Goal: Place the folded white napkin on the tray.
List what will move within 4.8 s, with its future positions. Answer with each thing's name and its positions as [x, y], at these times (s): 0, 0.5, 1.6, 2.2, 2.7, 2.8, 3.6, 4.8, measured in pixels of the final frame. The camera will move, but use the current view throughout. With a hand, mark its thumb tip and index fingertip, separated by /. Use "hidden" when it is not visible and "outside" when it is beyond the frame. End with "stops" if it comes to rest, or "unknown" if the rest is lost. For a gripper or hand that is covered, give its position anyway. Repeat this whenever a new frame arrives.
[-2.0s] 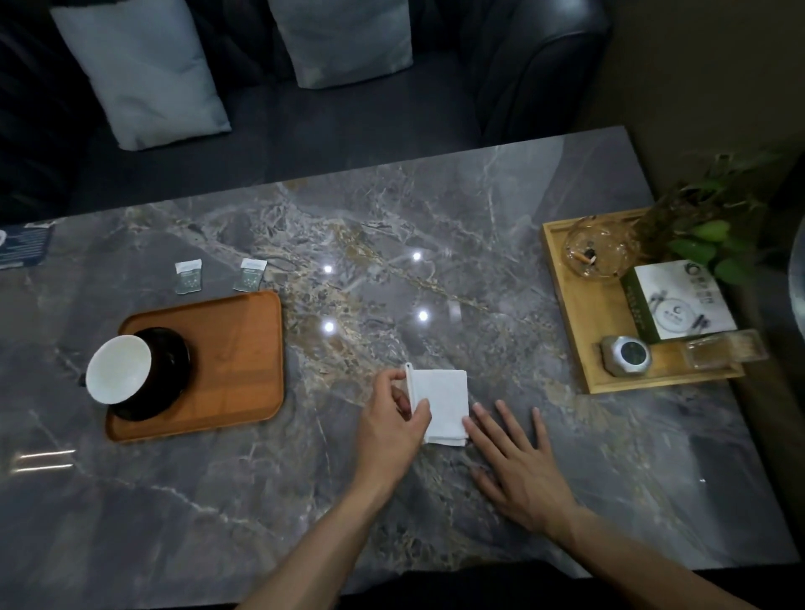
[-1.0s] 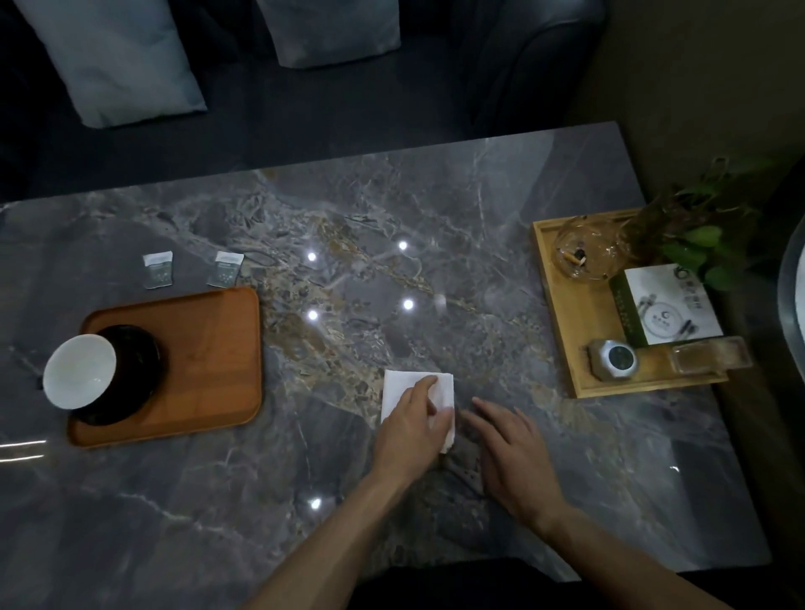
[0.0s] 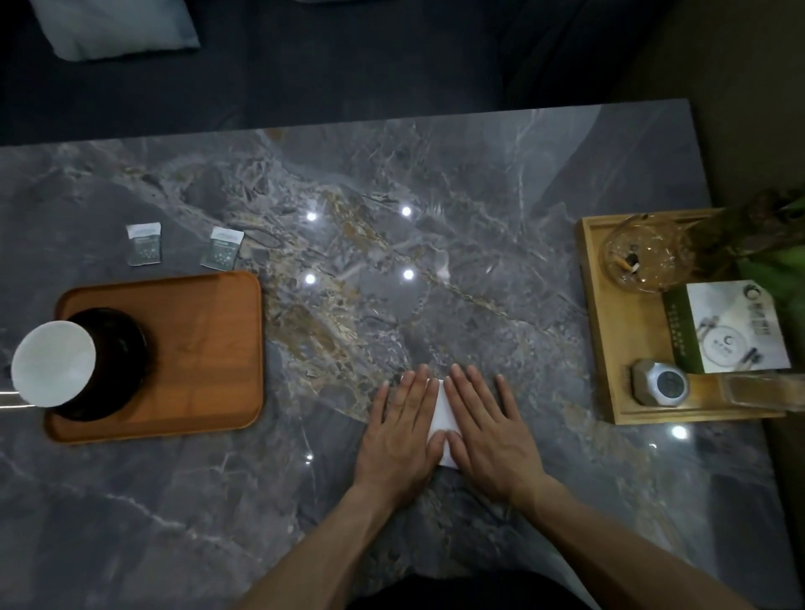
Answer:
folded white napkin: [443, 420] [443, 420] [441, 484] [254, 586] outside outside outside [11, 437]
left hand: [437, 428]/[423, 380] [437, 428]/[409, 372] [403, 455]/[403, 452] [151, 488]/[255, 472] outside outside outside outside
right hand: [451, 428]/[453, 378] [448, 426]/[450, 375] [455, 487]/[452, 433] [274, 525]/[266, 499] [19, 472]/[85, 490] outside/[57, 507] outside [91, 369]/[104, 406]

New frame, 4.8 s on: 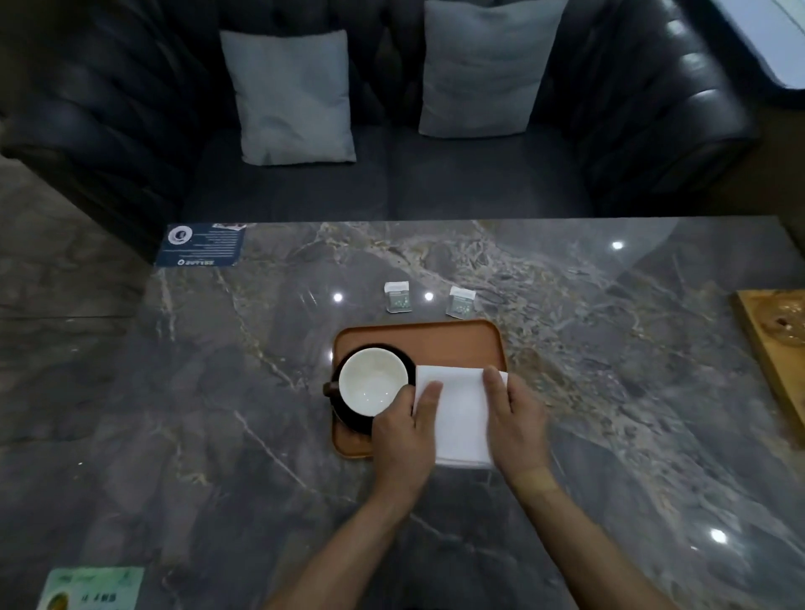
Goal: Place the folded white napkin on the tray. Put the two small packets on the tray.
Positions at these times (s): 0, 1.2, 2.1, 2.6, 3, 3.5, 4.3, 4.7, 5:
folded white napkin: [460, 416] [476, 407] stops
left hand: [433, 381]/[428, 418] [465, 423]/[438, 386] [455, 448]/[449, 423] [455, 448]/[450, 426] [464, 439]/[455, 420] [415, 306]/[410, 295] [400, 305]/[394, 285] [399, 303]/[391, 286] [397, 295]/[392, 284]
right hand: [491, 372]/[487, 403] [500, 423]/[508, 389] [508, 438]/[508, 417] [512, 446]/[508, 425] [515, 437]/[515, 416] [506, 325]/[505, 313] [457, 310]/[463, 285] [461, 304]/[465, 287] [474, 296]/[470, 287]

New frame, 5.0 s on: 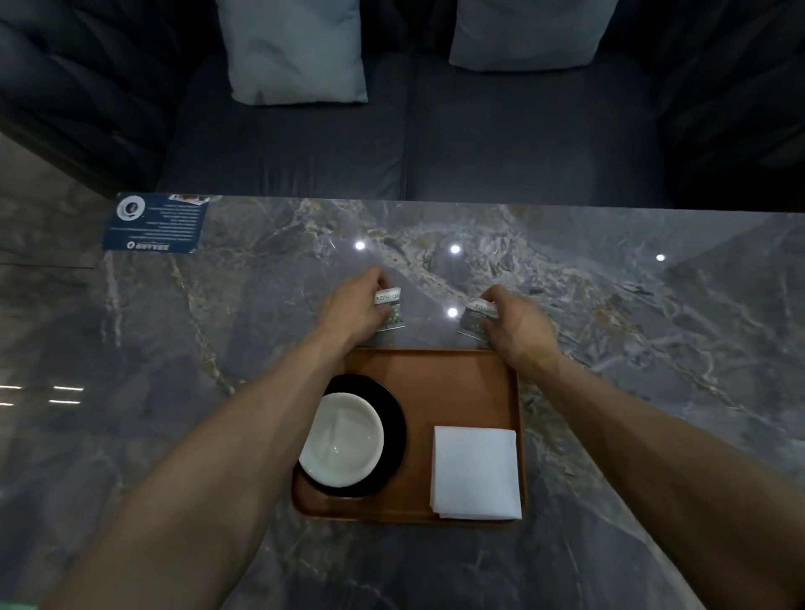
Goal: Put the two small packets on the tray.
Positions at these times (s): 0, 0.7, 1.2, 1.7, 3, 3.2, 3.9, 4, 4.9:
small clear packet with white top: [389, 309] [410, 322] [436, 375] [447, 382] [453, 381] stops
small clear packet with white top: [477, 319] [509, 346] [499, 395] [494, 391] [487, 382] stops
left hand: [386, 307]/[382, 292] [408, 316]/[399, 318] [438, 361]/[435, 357] [446, 371]/[442, 358] [449, 386]/[453, 354] stops
right hand: [487, 318]/[483, 304] [513, 345]/[515, 340] [509, 390]/[507, 378] [502, 385]/[507, 369] [487, 404]/[490, 367] [490, 401]/[490, 367] stops

